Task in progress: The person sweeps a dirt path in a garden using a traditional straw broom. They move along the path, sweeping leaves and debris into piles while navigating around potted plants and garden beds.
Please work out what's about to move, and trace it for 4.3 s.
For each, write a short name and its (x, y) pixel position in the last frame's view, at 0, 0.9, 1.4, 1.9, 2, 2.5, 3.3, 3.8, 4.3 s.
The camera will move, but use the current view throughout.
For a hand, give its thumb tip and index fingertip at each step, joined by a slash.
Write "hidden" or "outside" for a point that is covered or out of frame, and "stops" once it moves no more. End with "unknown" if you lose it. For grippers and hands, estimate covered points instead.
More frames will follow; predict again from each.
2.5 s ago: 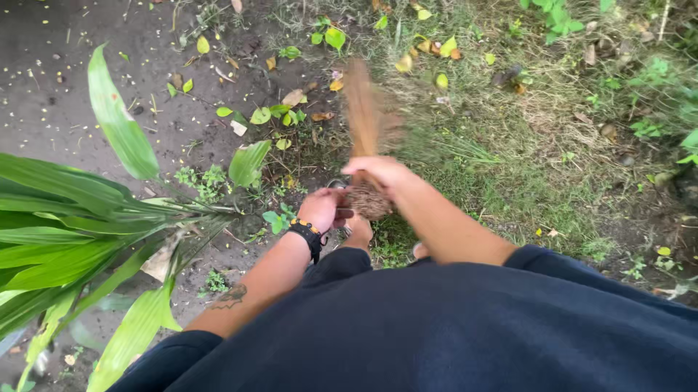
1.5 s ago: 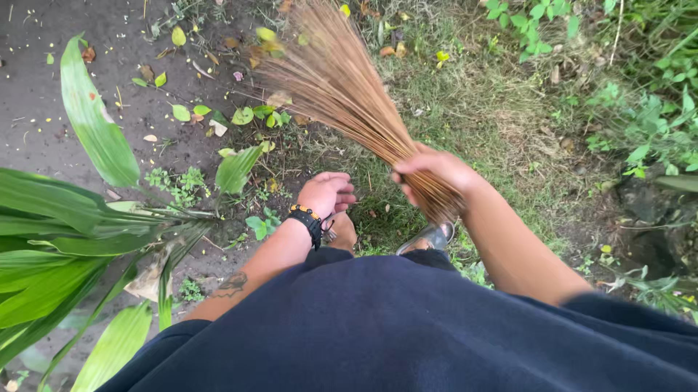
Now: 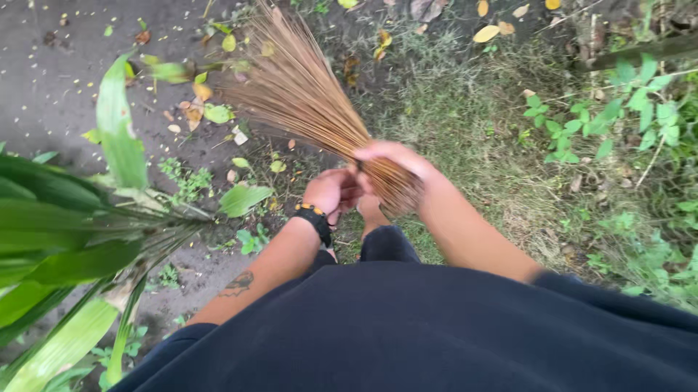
straw broom: (314, 109) (445, 31) outside outside outside outside outside outside outside
left hand: (351, 172)/(357, 171) (410, 111)/(416, 115) (360, 34)/(367, 39) outside outside outside outside outside outside
right hand: (362, 154)/(360, 165) (460, 91)/(459, 92) outside outside outside outside outside outside outside

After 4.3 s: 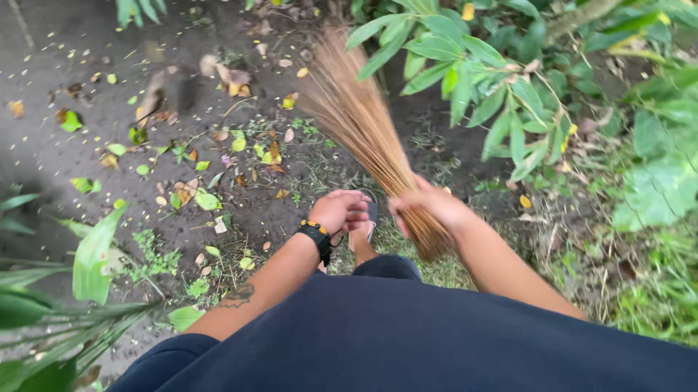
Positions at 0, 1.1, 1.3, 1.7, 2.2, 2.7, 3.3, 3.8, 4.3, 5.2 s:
straw broom: (371, 142) (365, 162) (276, 149) (391, 152) (169, 119) (199, 100) (283, 53) outside outside (154, 51)
left hand: (356, 197)/(364, 197) (314, 216)/(318, 217) (305, 213)/(312, 210) (292, 193)/(298, 192) (204, 192)/(214, 188) (213, 189)/(225, 185) (205, 154)/(214, 148) (197, 58)/(205, 57) (210, 105)/(211, 103) (280, 89)/(280, 97)
right hand: (399, 204)/(394, 178) (350, 185)/(353, 188) (300, 176)/(301, 183) (377, 170)/(379, 179) (202, 139)/(206, 152) (177, 112)/(185, 122) (260, 30)/(259, 35) outside outside (128, 5)/(150, 11)

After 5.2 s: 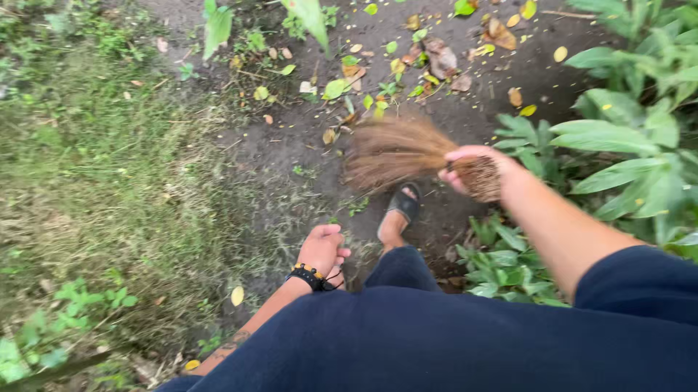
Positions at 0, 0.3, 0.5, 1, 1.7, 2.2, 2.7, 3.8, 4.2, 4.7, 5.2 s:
straw broom: (414, 152) (467, 116) (365, 180) (514, 40) (272, 84) (293, 46) outside outside outside outside outside
left hand: (339, 237)/(338, 230) (370, 207)/(366, 200) (352, 195)/(349, 189) (376, 182)/(375, 177) (258, 144)/(255, 139) (257, 114)/(257, 111) (349, 66)/(350, 65) outside outside outside outside
right hand: (452, 156)/(446, 166) (480, 174)/(485, 143) (392, 206)/(383, 209) (526, 58)/(517, 67) (288, 82)/(288, 94) (304, 70)/(305, 74) outside outside outside outside outside

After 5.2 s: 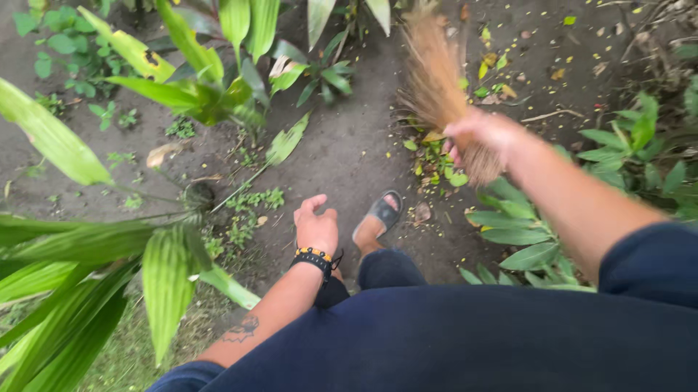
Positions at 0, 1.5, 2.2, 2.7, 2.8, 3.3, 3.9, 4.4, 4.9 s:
straw broom: (447, 96) (464, 113) (478, 239) (598, 230) (558, 284) (570, 250) outside outside outside
left hand: (329, 211)/(321, 198) (378, 87)/(381, 89) (435, 149)/(436, 151) (486, 213)/(484, 214) (490, 226)/(487, 227) (531, 198)/(521, 197) (592, 29)/(581, 37) (637, 22)/(631, 25) (564, 98)/(546, 100)
right hand: (448, 132)/(446, 121) (479, 101)/(471, 94) (486, 213)/(479, 209) (580, 235)/(565, 234) (565, 271)/(551, 268) (572, 224)/(562, 218) outside outside outside

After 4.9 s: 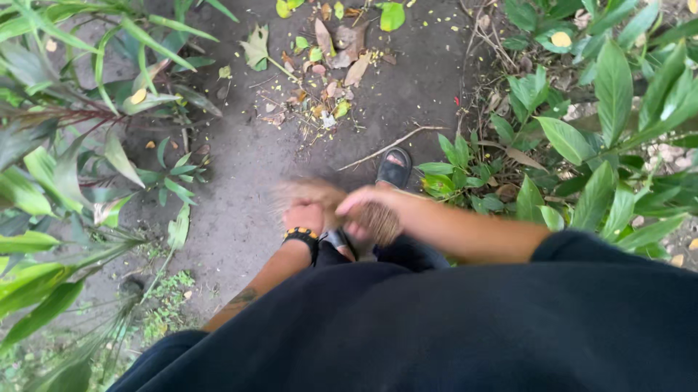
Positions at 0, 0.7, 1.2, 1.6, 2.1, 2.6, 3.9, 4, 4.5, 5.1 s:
straw broom: (338, 205) (292, 197) outside (207, 153) outside (229, 15) outside outside outside outside
left hand: (317, 203)/(310, 202) (291, 201)/(284, 200) (301, 161)/(295, 156) (211, 129)/(203, 125) (232, 97)/(237, 94) (206, 54)/(207, 53) outside outside outside outside
right hand: (352, 202)/(349, 211) (318, 218)/(325, 229) (401, 16)/outside (225, 143)/(238, 155) outside outside/(255, 19) outside outside outside outside

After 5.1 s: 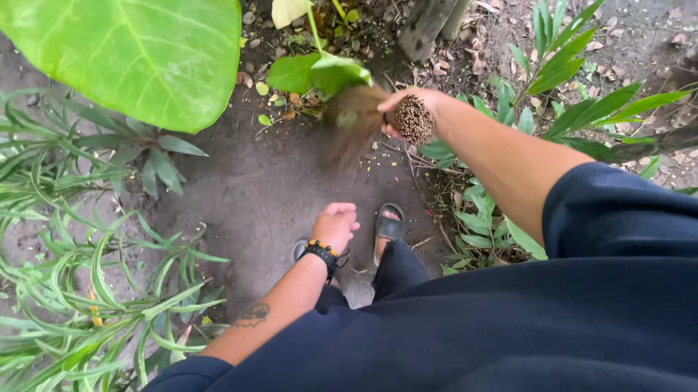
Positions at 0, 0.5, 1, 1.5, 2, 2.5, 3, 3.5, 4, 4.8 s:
straw broom: (373, 118) (411, 155) outside (315, 91) outside (320, 100) (335, 6) (184, 173) (203, 163) (64, 157)
left hand: (353, 213)/(354, 207) (352, 167)/(356, 163) (271, 126)/(275, 125) (290, 114)/(290, 111) (353, 94)/(352, 92) (310, 130)/(307, 129) (274, 139)/(273, 135) (218, 211)/(218, 211) (205, 196)/(217, 195) (33, 170)/(58, 155)
right hand: (382, 109)/(384, 117) (419, 174)/(412, 180) outside (320, 101)/(320, 119) outside (327, 91)/(324, 103) (327, 55)/(337, 22) (197, 169)/(208, 179) (215, 188)/(219, 175) (43, 153)/(56, 141)

